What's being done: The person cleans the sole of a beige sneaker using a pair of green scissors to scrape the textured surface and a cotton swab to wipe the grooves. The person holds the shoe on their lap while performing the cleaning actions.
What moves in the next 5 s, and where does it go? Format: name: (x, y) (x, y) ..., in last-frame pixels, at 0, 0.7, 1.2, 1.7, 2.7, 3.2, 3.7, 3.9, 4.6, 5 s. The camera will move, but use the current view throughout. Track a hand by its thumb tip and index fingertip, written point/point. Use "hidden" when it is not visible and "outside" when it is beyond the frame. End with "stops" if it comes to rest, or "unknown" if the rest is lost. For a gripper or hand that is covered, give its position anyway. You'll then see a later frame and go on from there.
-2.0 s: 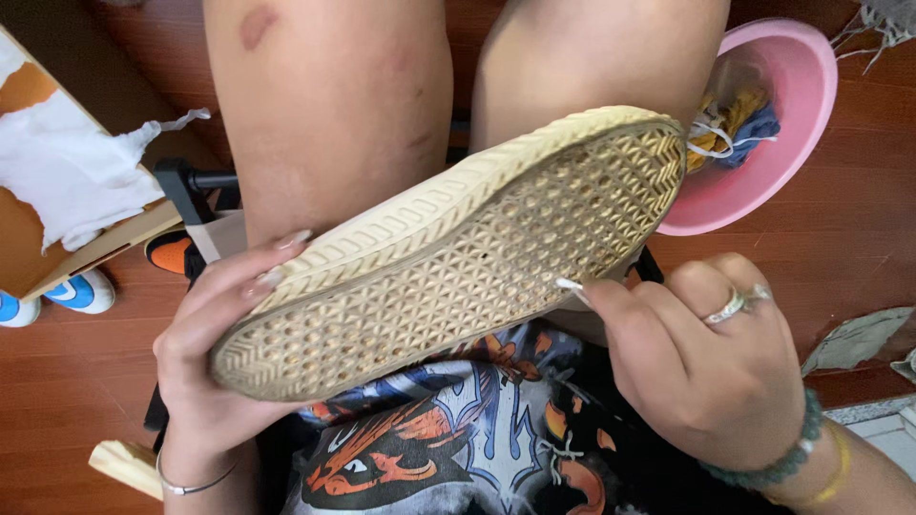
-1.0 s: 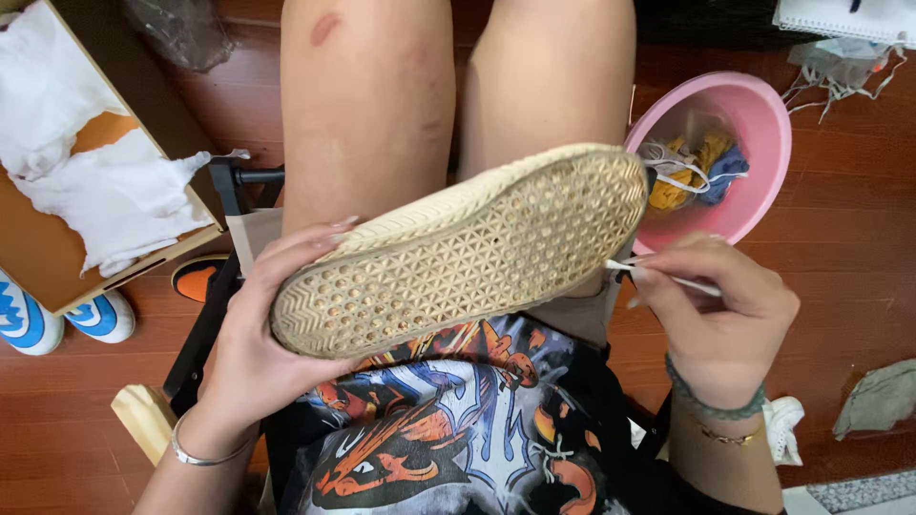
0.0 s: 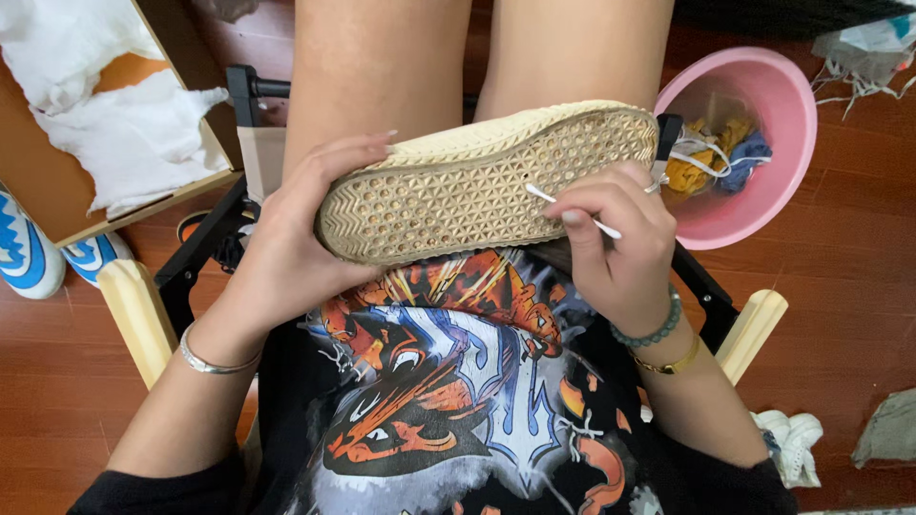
white cotton swab: (572, 210) (652, 220) (636, 221) (632, 223) (635, 223) (614, 223) (588, 220) (583, 222) (615, 225) (588, 226)
right hand: (562, 199)/(560, 210) (661, 198)/(632, 229) (630, 202)/(617, 227) (606, 218)/(628, 214) (630, 219)/(639, 217) (613, 229)/(628, 224) (597, 229)/(609, 220) (590, 222)/(611, 224) (615, 224)/(633, 230) (598, 233)/(613, 241)

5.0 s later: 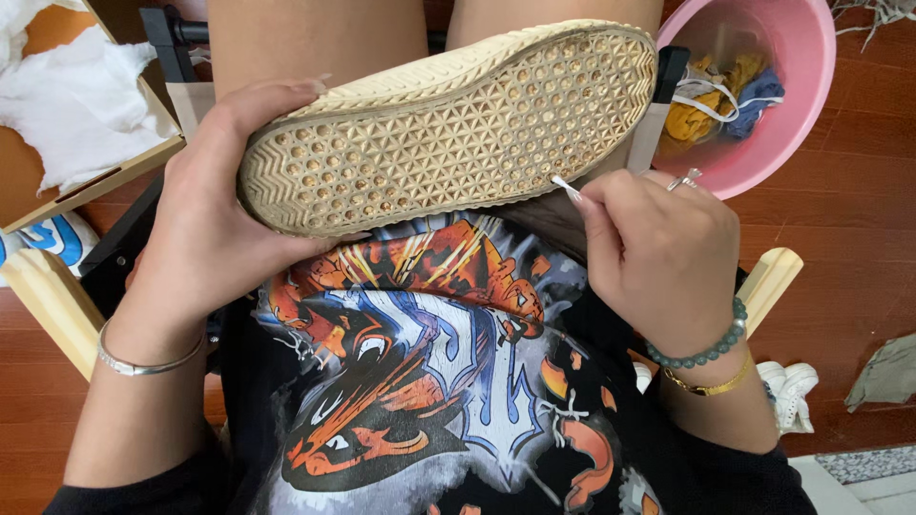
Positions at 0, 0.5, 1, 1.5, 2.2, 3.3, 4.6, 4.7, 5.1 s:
beige sneaker: (449, 132) (446, 133) (448, 133) (444, 137) (435, 136) (386, 159) stops
white cotton swab: (568, 187) (588, 176) (572, 185) (554, 184) (558, 181) (378, 222) (384, 216) (380, 218) (380, 225)
left hand: (348, 227)/(303, 93) (332, 239)/(299, 96) (333, 237)/(301, 96) (336, 228)/(300, 100) (344, 233)/(294, 96) (313, 250)/(261, 120) (321, 241)/(271, 115) stops
right hand: (580, 195)/(597, 205) (607, 171)/(612, 200) (581, 191)/(590, 184) (577, 189)/(580, 184) (578, 180)/(583, 176) (405, 225)/(392, 219) (408, 214)/(395, 209) (408, 215)/(391, 207) (395, 223)/(401, 226)

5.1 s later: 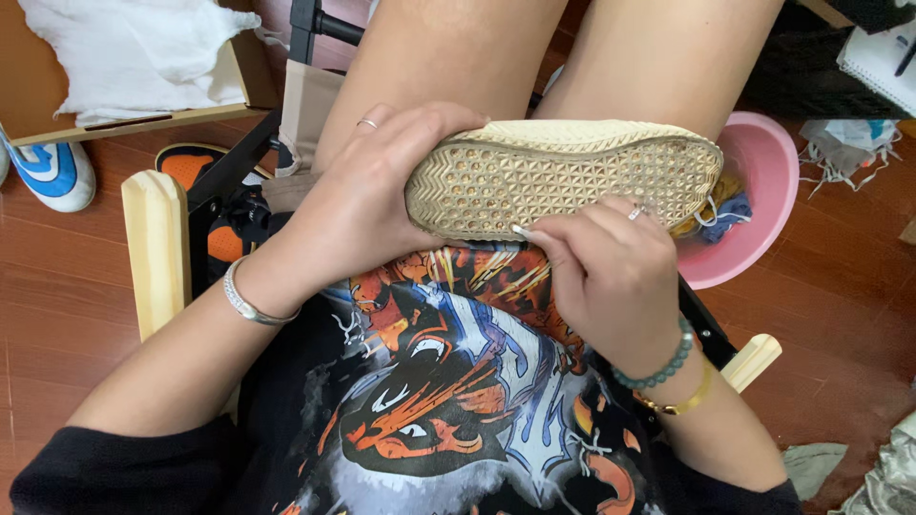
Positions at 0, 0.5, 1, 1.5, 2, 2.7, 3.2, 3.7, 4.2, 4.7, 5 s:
beige sneaker: (561, 177) (571, 174) (567, 173) (564, 175) (563, 179) (566, 181) (567, 176) (575, 176) (583, 178) stops
white cotton swab: (522, 230) (524, 215) (527, 215) (539, 220) (513, 230) (515, 236) (592, 225) (572, 227) (578, 226) (573, 237) (571, 240)
left hand: (453, 237)/(479, 125) (458, 228)/(484, 120) (461, 227)/(480, 116) (459, 227)/(482, 118) (458, 233)/(479, 119) (465, 236)/(480, 126) (461, 236)/(482, 123) (469, 234)/(488, 123) stops
right hand: (536, 232)/(545, 235) (534, 225)/(538, 219) (542, 220)/(542, 213) (555, 221)/(561, 223) (542, 234)/(535, 224) (539, 241)/(535, 233) (602, 225)/(612, 227) (580, 225)/(594, 233) (577, 226)/(604, 240) (570, 235)/(602, 243) (578, 241)/(604, 255)

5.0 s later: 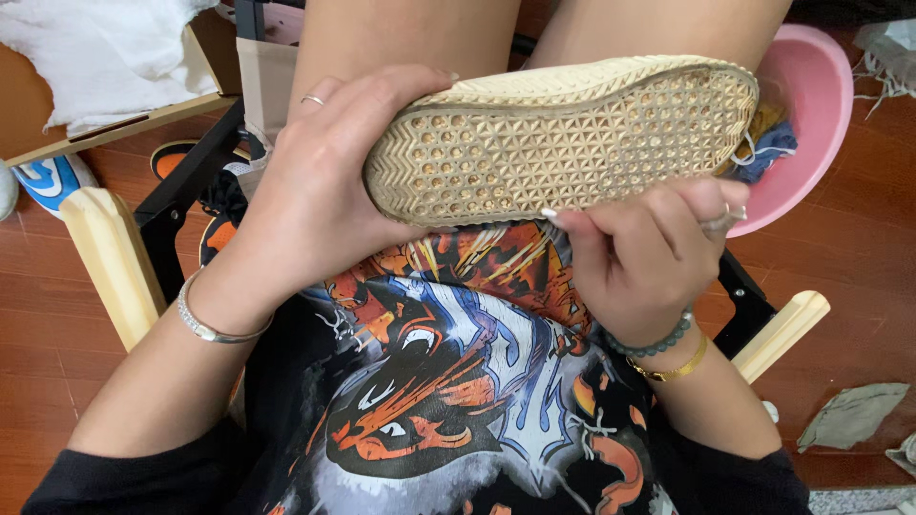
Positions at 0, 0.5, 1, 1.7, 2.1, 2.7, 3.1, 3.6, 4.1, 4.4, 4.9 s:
beige sneaker: (561, 140) (555, 141) (553, 144) (543, 164) (519, 196) (512, 149) (373, 159) (383, 127) (378, 103) (386, 85) (415, 92)
white cotton swab: (552, 215) (540, 212) (533, 211) (620, 191) (719, 184) (746, 190) (821, 157) (557, 75) (522, 69) (492, 74) (492, 76)
left hand: (441, 221)/(441, 87) (439, 223)/(440, 85) (435, 226)/(442, 89) (420, 240)/(429, 101) (410, 272)/(397, 124) (387, 315)/(205, 183) (306, 347)/outside (320, 320)/(15, 252) (337, 309)/(43, 246) (341, 282)/(112, 210) (357, 287)/(145, 182)
right hand: (561, 215)/(591, 228) (553, 218)/(550, 225) (533, 207)/(563, 221) (627, 187)/(640, 194) (716, 185)/(732, 174) (759, 204)/(769, 184) (809, 168)/(865, 162) (615, 134)/(653, 125) (538, 164)/(538, 144) (519, 175)/(498, 163) (563, 106)/(552, 105)

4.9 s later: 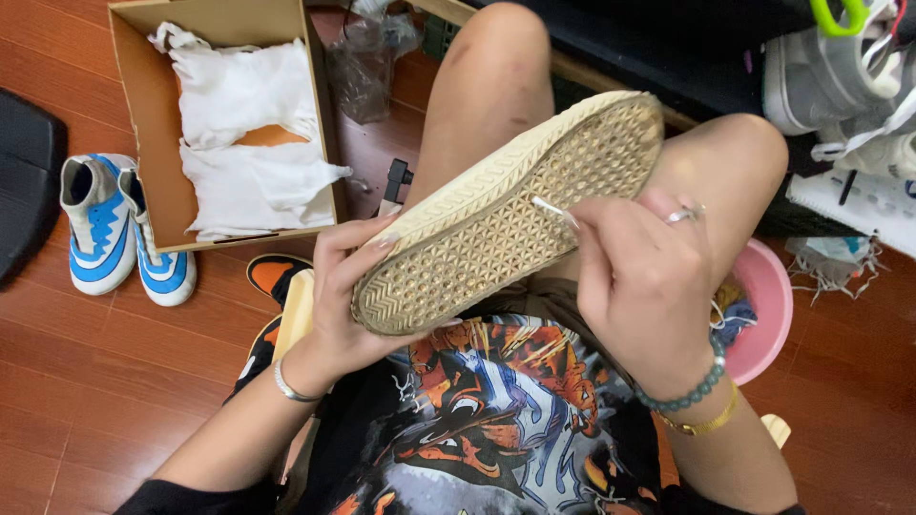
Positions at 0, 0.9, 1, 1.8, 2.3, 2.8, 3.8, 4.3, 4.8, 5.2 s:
white cotton swab: (551, 209) (593, 206) (586, 212) (558, 205) (555, 203) (553, 201) (599, 218) (573, 218) (576, 229) (571, 229)
left hand: (451, 323)/(386, 241) (448, 315)/(409, 236) (448, 311)/(403, 225) (454, 312)/(409, 221) (453, 315)/(410, 220) (455, 311)/(411, 217) (461, 316)/(423, 237) (461, 312)/(420, 231) stops
right hand: (582, 223)/(578, 222) (607, 213)/(610, 222) (610, 219)/(613, 222) (573, 208)/(581, 208) (564, 209)/(575, 216) (572, 211)/(575, 208) (604, 220)/(609, 220) (582, 222)/(584, 216) (589, 234)/(592, 234) (587, 234)/(591, 232)

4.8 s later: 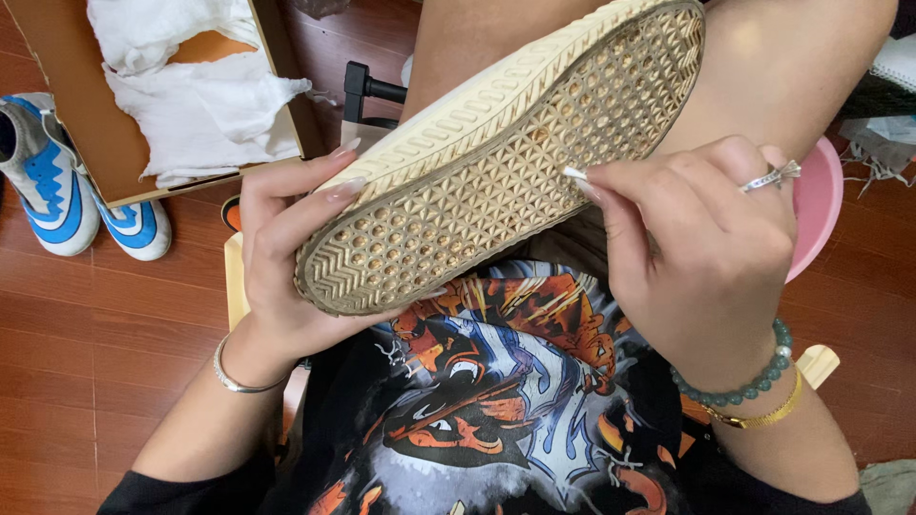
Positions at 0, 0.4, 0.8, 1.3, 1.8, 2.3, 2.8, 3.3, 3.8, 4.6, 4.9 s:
white cotton swab: (577, 175) (569, 175) (566, 170) (628, 174) (551, 193) (519, 233) (433, 263) (437, 267) (444, 270) (462, 263) (467, 266)
left hand: (428, 290)/(342, 190) (428, 290)/(345, 187) (429, 285)/(342, 186) (428, 290)/(334, 182) (426, 297)/(342, 186) (437, 289)/(357, 194) (440, 281)/(373, 195) (446, 279)/(390, 196) (444, 280)/(396, 201) (449, 277)/(393, 196) (441, 280)/(399, 207)
right hand: (596, 181)/(600, 183) (593, 181)/(599, 179) (584, 172)/(594, 174) (628, 177)/(643, 172) (570, 205)/(579, 202) (548, 236)/(544, 230) (458, 276)/(450, 261) (461, 286)/(452, 274) (471, 280)/(462, 273) (477, 268)/(481, 270) (482, 269)/(492, 282)

